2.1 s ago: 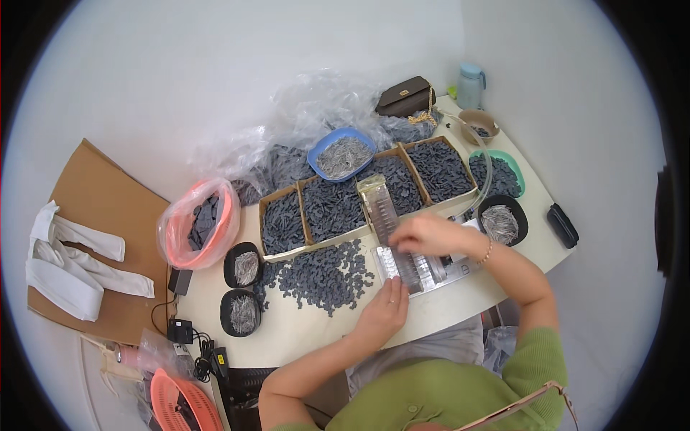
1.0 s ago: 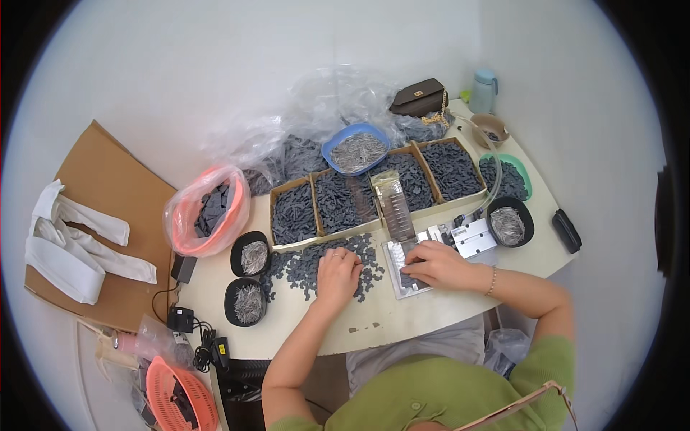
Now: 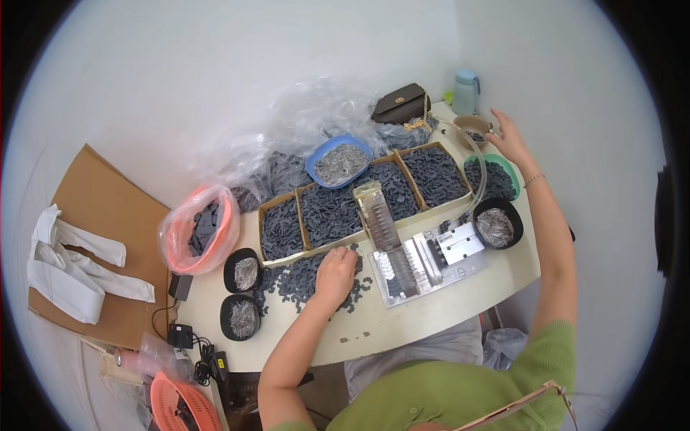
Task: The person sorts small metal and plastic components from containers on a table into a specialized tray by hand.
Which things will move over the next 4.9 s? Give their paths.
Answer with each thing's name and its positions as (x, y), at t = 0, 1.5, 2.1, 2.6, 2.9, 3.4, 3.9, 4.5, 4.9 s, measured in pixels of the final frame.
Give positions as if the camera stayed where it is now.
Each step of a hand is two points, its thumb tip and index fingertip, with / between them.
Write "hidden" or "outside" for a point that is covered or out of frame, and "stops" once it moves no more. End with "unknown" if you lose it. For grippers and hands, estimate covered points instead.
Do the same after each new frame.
left hand: (353, 262)/(358, 255) (328, 271)/(328, 268) (324, 271)/(326, 266) (344, 282)/(343, 277) (387, 273)/(386, 267) (401, 303)/(395, 278) (329, 269)/(333, 260) (368, 266)/(367, 263) (384, 267)/(384, 259)
right hand: (488, 133)/(487, 115) (393, 261)/(389, 258) (391, 289)/(379, 281) (374, 263)/(369, 259) (401, 261)/(400, 255) (403, 277)/(390, 265) (451, 230)/(442, 223) (495, 180)/(494, 177) (509, 150)/(507, 147)

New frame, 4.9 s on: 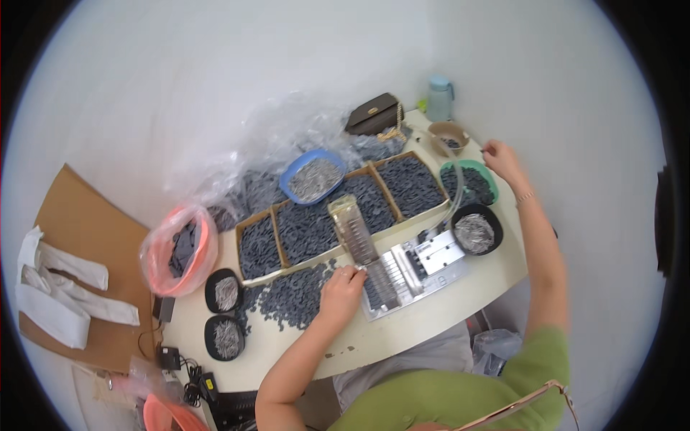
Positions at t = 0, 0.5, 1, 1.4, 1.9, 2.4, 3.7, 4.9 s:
left hand: (363, 280)/(362, 273) (367, 291)/(363, 276) (304, 311)/(299, 300) (221, 342)/(217, 338) (276, 323)/(274, 325) (377, 302)/(378, 300) (230, 299)/(228, 297) (295, 291)/(294, 290)
right hand: (484, 153)/(483, 151) (446, 163)/(442, 156) (373, 270)/(374, 267) (386, 276)/(374, 267) (474, 239)/(474, 233) (469, 232)/(471, 230) (394, 277)/(382, 274) (328, 187)/(326, 183)

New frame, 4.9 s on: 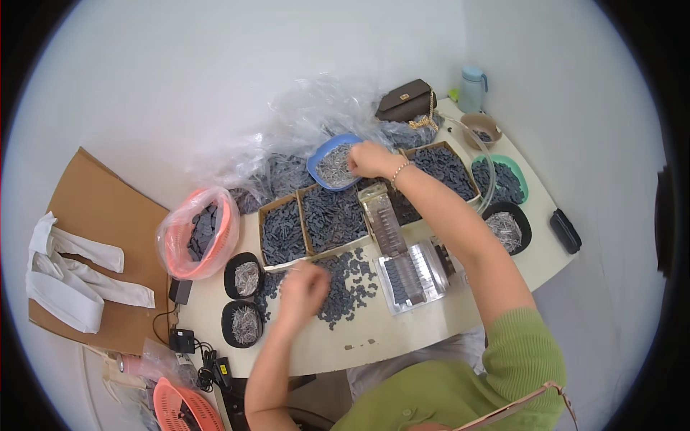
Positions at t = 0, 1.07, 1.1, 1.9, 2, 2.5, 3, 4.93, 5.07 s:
left hand: (319, 279)/(318, 277) (385, 290)/(376, 265) (386, 289)/(376, 263) (409, 293)/(395, 259) (410, 292)/(396, 258) (399, 287)/(399, 263) (408, 295)/(398, 263) (410, 310)/(402, 281) (413, 312)/(403, 283)
right hand: (357, 172)/(356, 168) (395, 243)/(399, 238) (398, 249)/(400, 243) (418, 271)/(409, 256) (421, 273)/(413, 259) (414, 268)/(411, 260) (387, 201)/(389, 196) (412, 277)/(411, 268) (409, 277)/(407, 266)

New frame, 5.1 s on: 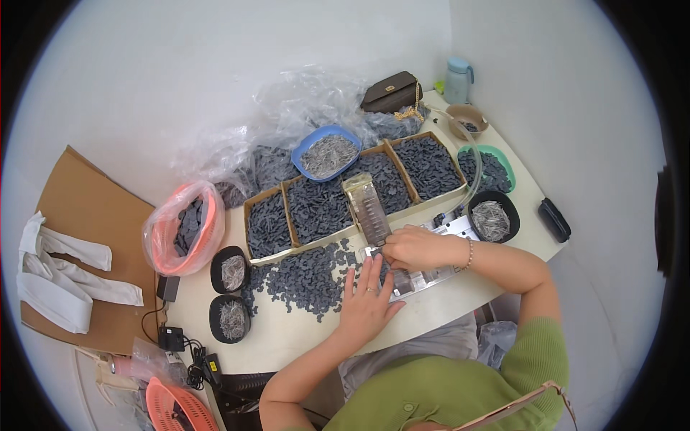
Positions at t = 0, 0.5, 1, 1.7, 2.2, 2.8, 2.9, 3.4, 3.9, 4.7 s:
hinged brass-colored jig lid: (368, 209) (368, 209) (388, 259) (390, 266) (367, 209) stops
assembled strip of gray plastic links: (383, 272) (383, 272) hidden hidden (378, 269) (210, 207) (186, 217) hidden hidden hidden
left hand: (401, 303)/(390, 274) (396, 300)/(380, 266) (345, 276)/(336, 254) (359, 294)/(357, 276) (385, 293)/(383, 283) (189, 211)/(189, 206) (182, 217)/(174, 212) (263, 230)/(265, 225) (386, 295)/(385, 289) (317, 214)/(321, 211)
right hand: (396, 268)/(393, 257) (342, 139)/(343, 134) (394, 269)/(390, 260) (407, 309)/(398, 305) (387, 173)/(379, 165) (426, 176)/(423, 170) (424, 172)/(421, 167) (409, 234)/(394, 225) (405, 272)/(395, 265) (400, 307)/(386, 295)

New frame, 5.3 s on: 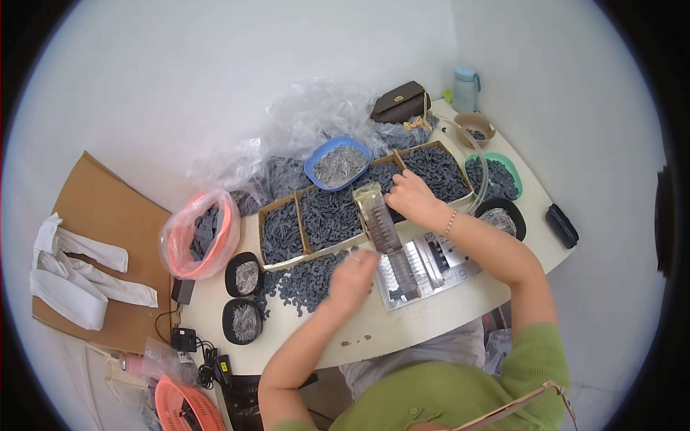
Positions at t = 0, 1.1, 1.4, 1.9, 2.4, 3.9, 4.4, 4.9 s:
left hand: (371, 267)/(374, 258) (354, 288)/(350, 282) (362, 292)/(360, 286) (382, 279)/(384, 272) (374, 301)/(391, 284) (389, 279)/(393, 272) (395, 320)/(402, 299) (360, 284)/(355, 281)
right hand: (399, 203)/(399, 204) (368, 292)/(368, 286) (395, 271)/(393, 268) (410, 283)/(399, 278) (371, 254)/(364, 252) (401, 238)/(395, 229) (363, 280)/(358, 274) (391, 260)/(387, 257)

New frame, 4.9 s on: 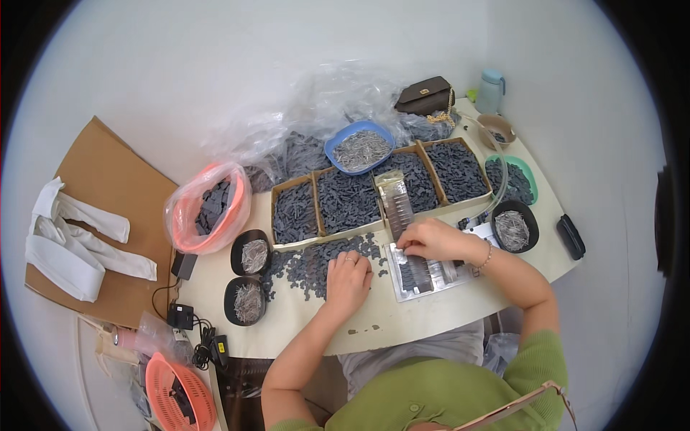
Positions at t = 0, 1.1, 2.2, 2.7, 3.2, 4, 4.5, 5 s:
left hand: (372, 272)/(368, 268) (381, 275)/(380, 268) (380, 272)/(393, 257) (249, 293)/(244, 285) (241, 302)/(238, 300) (409, 285)/(408, 281) (424, 308)/(421, 284) (261, 245)/(254, 236)
right hand: (406, 250)/(403, 247) (509, 191)/(509, 183) (407, 249)/(407, 242) (409, 279)/(407, 248) (515, 230)/(519, 224) (510, 231)/(511, 226) (432, 283)/(426, 276) (436, 292)/(425, 284)

